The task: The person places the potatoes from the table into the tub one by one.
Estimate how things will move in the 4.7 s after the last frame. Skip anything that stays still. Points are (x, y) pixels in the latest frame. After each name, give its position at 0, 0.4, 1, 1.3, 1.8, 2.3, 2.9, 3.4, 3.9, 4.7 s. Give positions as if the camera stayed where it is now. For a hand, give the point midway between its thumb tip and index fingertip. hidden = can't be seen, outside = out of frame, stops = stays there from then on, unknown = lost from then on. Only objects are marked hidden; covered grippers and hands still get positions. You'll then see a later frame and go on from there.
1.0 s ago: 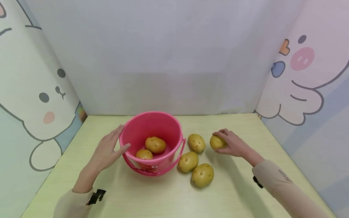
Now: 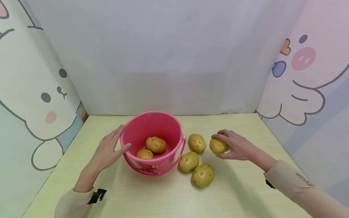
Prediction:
yellow potato: (219, 145) (217, 145) (217, 140) (215, 137) (210, 132) (201, 130) (185, 130) (174, 128) (165, 123) (154, 118)
right hand: (216, 148) (214, 149) (213, 144) (212, 141) (205, 136) (196, 134) (180, 133) (168, 131) (159, 125) (150, 120)

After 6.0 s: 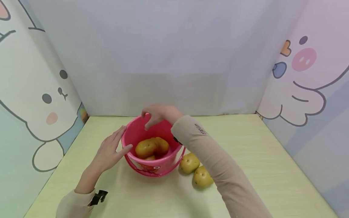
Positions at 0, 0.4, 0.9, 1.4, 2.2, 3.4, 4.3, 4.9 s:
right hand: (143, 124) (145, 124) (152, 121) (160, 123) (177, 123) (191, 132) (195, 144) (195, 148)

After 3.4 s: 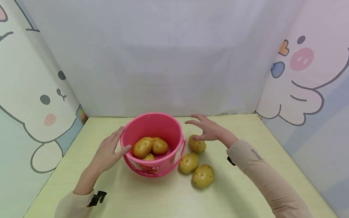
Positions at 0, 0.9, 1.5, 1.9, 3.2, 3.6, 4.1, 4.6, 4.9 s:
yellow potato: (197, 144) (197, 144) (196, 144) (196, 144) (197, 141) (200, 140) (202, 140) (204, 142) (206, 143)
right hand: (189, 132) (193, 144) (194, 148) (193, 148) (194, 147) (197, 145) (200, 146) (202, 149) (203, 150)

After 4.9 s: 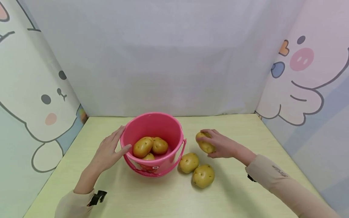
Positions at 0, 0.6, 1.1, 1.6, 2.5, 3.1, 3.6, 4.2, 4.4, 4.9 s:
yellow potato: (206, 143) (208, 144) (210, 140) (210, 135) (205, 127) (197, 123) (191, 121) (180, 118) (176, 117) (166, 118)
right hand: (203, 150) (206, 152) (207, 149) (208, 142) (202, 135) (195, 132) (187, 129) (175, 126) (171, 125) (162, 126)

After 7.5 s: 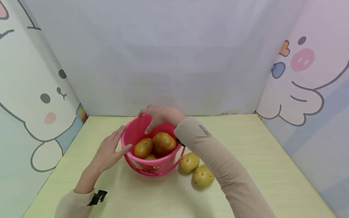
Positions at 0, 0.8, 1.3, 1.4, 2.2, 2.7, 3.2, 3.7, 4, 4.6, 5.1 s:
right hand: (142, 126) (154, 122) (163, 123) (165, 123) (180, 129) (189, 137) (198, 147) (203, 156) (204, 161) (204, 172) (202, 180)

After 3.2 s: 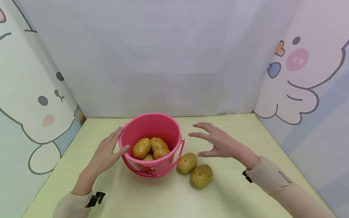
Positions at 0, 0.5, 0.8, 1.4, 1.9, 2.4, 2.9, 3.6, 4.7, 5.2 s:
yellow potato: (202, 176) (202, 176) (202, 176) (202, 176) (202, 176) (202, 176) (202, 176) (200, 175) (204, 167) (206, 160)
right hand: (195, 147) (200, 155) (201, 160) (201, 171) (200, 180) (200, 185) (198, 186) (196, 183) (200, 174) (202, 168)

